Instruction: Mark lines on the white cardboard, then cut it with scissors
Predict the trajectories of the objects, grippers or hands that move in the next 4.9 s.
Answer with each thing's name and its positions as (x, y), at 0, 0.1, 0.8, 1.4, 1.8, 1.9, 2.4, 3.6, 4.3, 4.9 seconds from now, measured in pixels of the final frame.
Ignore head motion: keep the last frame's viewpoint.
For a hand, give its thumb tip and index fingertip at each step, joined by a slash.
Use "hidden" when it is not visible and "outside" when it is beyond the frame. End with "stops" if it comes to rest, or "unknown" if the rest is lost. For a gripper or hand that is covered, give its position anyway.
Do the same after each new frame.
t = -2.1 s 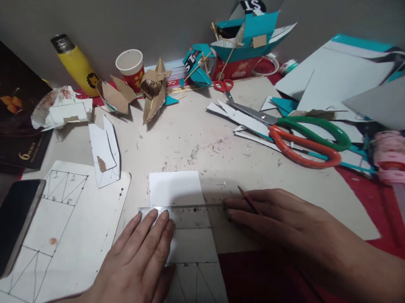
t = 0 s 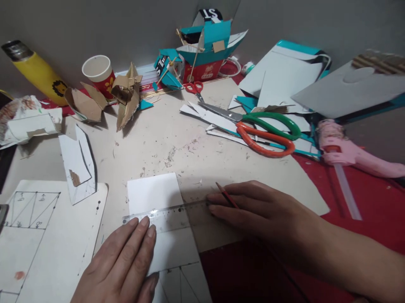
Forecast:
red pencil: (255, 238) (256, 239) (257, 236) (258, 236) (263, 239) (264, 240) (266, 240) (254, 237) (259, 247) (260, 250)
left hand: (149, 265)/(157, 232) (151, 269)/(158, 233) (156, 274)/(159, 231) (164, 289)/(166, 236) (159, 293)/(158, 232) (159, 293)/(158, 233) (159, 292)/(157, 234) (164, 290)/(163, 233) (159, 287)/(161, 236) (162, 287)/(159, 235)
right hand: (237, 213)/(210, 209) (236, 215)/(211, 211) (238, 215)/(212, 212) (238, 214)/(213, 210) (238, 213)/(213, 211) (238, 213)/(213, 211) (239, 215)/(214, 212) (235, 216)/(209, 213) (227, 219)/(204, 216) (231, 218)/(204, 218)

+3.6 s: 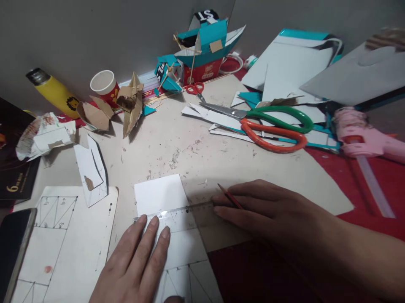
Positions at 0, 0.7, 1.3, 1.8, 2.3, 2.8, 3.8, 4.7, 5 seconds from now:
red pencil: (262, 237) (267, 247) (268, 249) (264, 244) (266, 244) (264, 244) (264, 246) (264, 248) (275, 255)
right hand: (242, 216)/(215, 213) (233, 219)/(210, 216) (238, 217)/(209, 218) (236, 220)/(208, 215) (231, 222)/(210, 219) (227, 225)/(209, 220) (232, 221)/(206, 221) (228, 226)/(205, 221) (214, 224)/(193, 212)

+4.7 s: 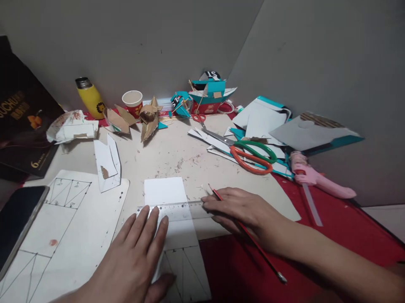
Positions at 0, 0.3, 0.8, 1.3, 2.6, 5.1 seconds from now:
white cardboard with pencil lines: (172, 235) (172, 235) (173, 237) (178, 245) (177, 240) (178, 239)
clear plastic ruler: (183, 210) (182, 211) (187, 214) (190, 220) (185, 217) (184, 218)
red pencil: (244, 229) (250, 225) (184, 179) (187, 183) (234, 220) (232, 224)
left hand: (168, 269)/(170, 221) (167, 268)/(169, 223) (167, 272)/(170, 224) (170, 280)/(174, 236) (172, 282)/(171, 231) (167, 267)/(169, 231)
right hand: (219, 216)/(203, 210) (212, 206)/(197, 198) (170, 179)/(166, 178) (165, 193)/(164, 191) (213, 210)/(201, 204) (217, 217)/(203, 214)

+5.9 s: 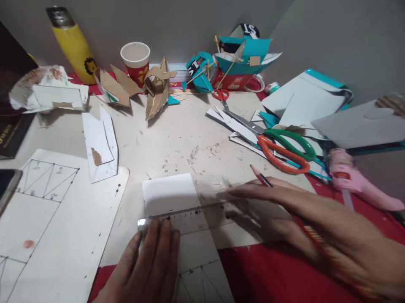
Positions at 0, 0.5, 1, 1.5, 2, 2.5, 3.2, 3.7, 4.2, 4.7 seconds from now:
clear plastic ruler: (196, 220) (175, 221) (173, 221) (171, 221) (172, 221) (173, 222) (177, 223) (185, 223) (190, 222) (194, 221)
red pencil: (232, 211) (210, 191) (199, 193) (193, 191) (198, 189) (202, 189) (221, 193) (238, 198) (254, 206) (276, 218)
left hand: (177, 285)/(176, 237) (185, 290)/(177, 237) (187, 291)/(176, 236) (188, 296)/(177, 237) (189, 296)/(177, 239) (189, 296)/(177, 238) stops

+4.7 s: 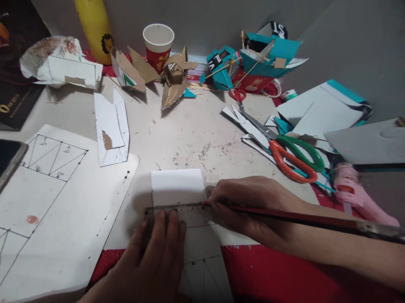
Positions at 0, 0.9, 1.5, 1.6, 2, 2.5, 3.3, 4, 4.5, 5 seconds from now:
white cardboard with pencil lines: (190, 239) (190, 239) (185, 243) (182, 240) (194, 258) (175, 223) (297, 301) (282, 264) (211, 197) (185, 222)
clear plastic ruler: (199, 215) (202, 222) (201, 230) (201, 230) (212, 259) (235, 204) outside hidden (302, 182) (240, 174)
red pencil: (301, 219) (273, 228) (249, 227) (247, 229) (263, 250) (325, 235) hidden hidden (357, 204) (264, 197)
left hand: (186, 283)/(182, 231) (186, 286)/(185, 241) (153, 194)/(150, 163) (157, 193)/(153, 165) (172, 202)/(164, 194) unknown
right hand: (213, 207)/(225, 221) (228, 203)/(215, 192) (225, 218)/(211, 200) (225, 228)/(211, 200) (249, 261)/(231, 229) (287, 229)/(258, 194) unknown

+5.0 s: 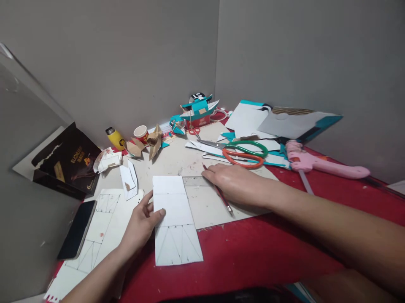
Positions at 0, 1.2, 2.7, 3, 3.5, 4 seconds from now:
white cardboard with pencil lines: (173, 217) (159, 227) (167, 197) stops
clear plastic ruler: (197, 181) (189, 186) hidden (180, 212) (181, 206) (181, 206)
red pencil: (218, 190) (219, 197) hidden (218, 221) (219, 208) (213, 205)
left hand: (167, 207)/(159, 188) (161, 209)/(176, 206) (154, 245)/(167, 233) (158, 242)/(169, 224) (165, 240)/(174, 227) (167, 243)/(173, 225)
right hand: (214, 178)/(208, 183) (189, 206)/(189, 206) unknown

